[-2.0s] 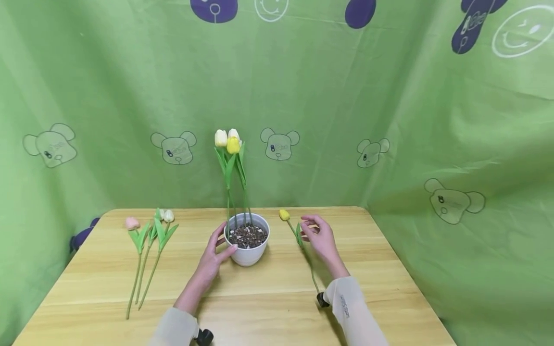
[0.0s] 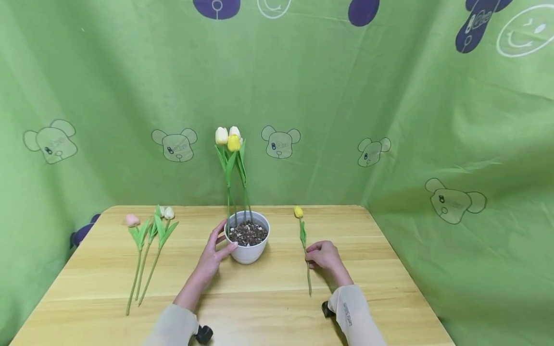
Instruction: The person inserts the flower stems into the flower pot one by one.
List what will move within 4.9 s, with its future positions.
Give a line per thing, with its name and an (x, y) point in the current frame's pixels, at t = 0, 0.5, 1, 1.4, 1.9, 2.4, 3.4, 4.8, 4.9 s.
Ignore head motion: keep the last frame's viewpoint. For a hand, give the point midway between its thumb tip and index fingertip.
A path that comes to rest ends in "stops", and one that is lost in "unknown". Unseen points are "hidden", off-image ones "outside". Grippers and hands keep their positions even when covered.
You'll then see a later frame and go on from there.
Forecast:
yellow tulip: (304, 245) (306, 241) (306, 225) (303, 212) (301, 195) (290, 173) (270, 177) (258, 180) (259, 180)
right hand: (320, 253) (320, 248) (317, 236) (312, 227) (308, 214) (297, 197) (282, 197) (276, 202) (276, 203)

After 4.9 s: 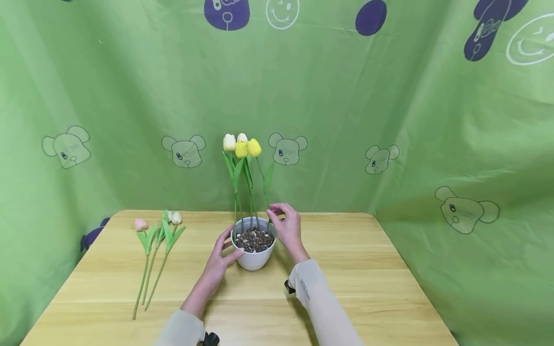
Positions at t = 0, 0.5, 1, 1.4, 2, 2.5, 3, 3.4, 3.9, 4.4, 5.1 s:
left hand: (252, 236) (252, 236) (251, 236) (252, 236) (252, 236) (252, 236) (252, 236) (251, 235) (252, 236) (250, 237) (213, 244)
right hand: (282, 209) (282, 210) (282, 210) (281, 210) (281, 210) (281, 211) (281, 212) (281, 212) (285, 212) (290, 218) (285, 230)

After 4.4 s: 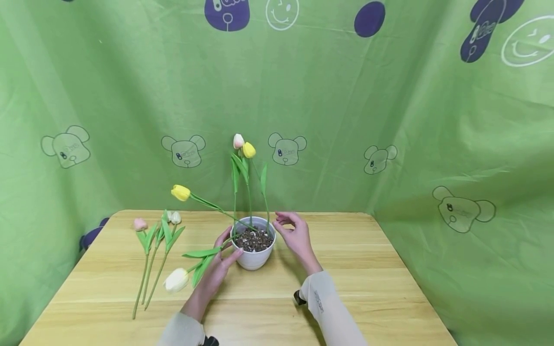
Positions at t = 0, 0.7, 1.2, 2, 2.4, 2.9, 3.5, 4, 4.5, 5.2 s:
pink tulip: (145, 261) (145, 261) (145, 261) (145, 261) (147, 263) (146, 263) (141, 265) (140, 263) (132, 241) (112, 208)
left hand: (250, 236) (213, 244) (169, 242) (161, 259) (164, 259) (161, 260) (157, 262) (156, 260) (149, 249) (138, 226)
right hand: (289, 217) (285, 229) (285, 230) (285, 230) (285, 229) (284, 228) (284, 228) (284, 228) (282, 232) (281, 237)

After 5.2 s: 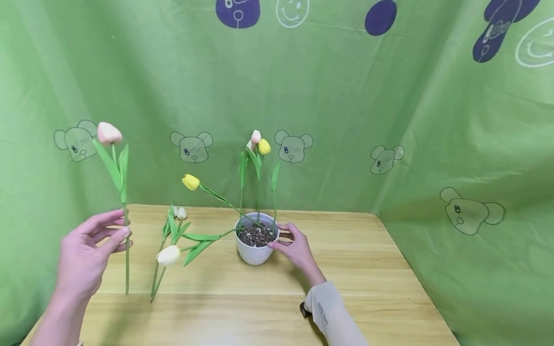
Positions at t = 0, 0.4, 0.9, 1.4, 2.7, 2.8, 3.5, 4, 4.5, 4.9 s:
pink tulip: (124, 202) (170, 198) (226, 198) (240, 192) (244, 186) (245, 186) (259, 189) (256, 191) (258, 193) (261, 195)
left hand: (147, 221) (189, 225) (241, 223) (256, 211) (262, 201) (263, 200) (277, 200) (273, 200) (272, 205) (274, 208)

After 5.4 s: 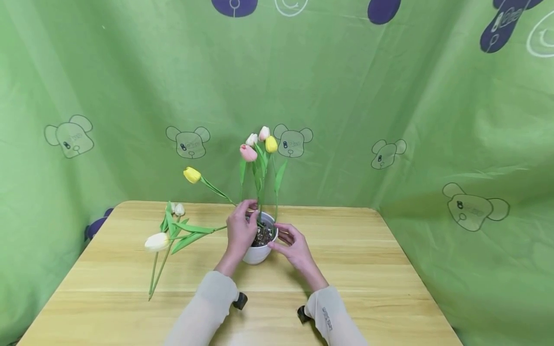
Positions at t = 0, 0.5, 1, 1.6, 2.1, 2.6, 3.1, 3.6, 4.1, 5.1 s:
left hand: (272, 206) (272, 206) (270, 204) (270, 203) (272, 204) (273, 231) (227, 272) (162, 248) stops

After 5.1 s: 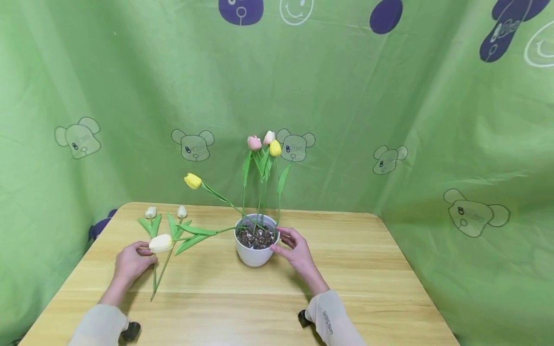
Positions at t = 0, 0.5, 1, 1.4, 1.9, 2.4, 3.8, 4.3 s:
white tulip: (154, 247) (148, 245) (148, 236) (144, 224) (135, 214) (142, 217) (253, 201) (261, 198)
left hand: (169, 251) (163, 253) (163, 246) (159, 238) (154, 236) (161, 245) (269, 225) (279, 215)

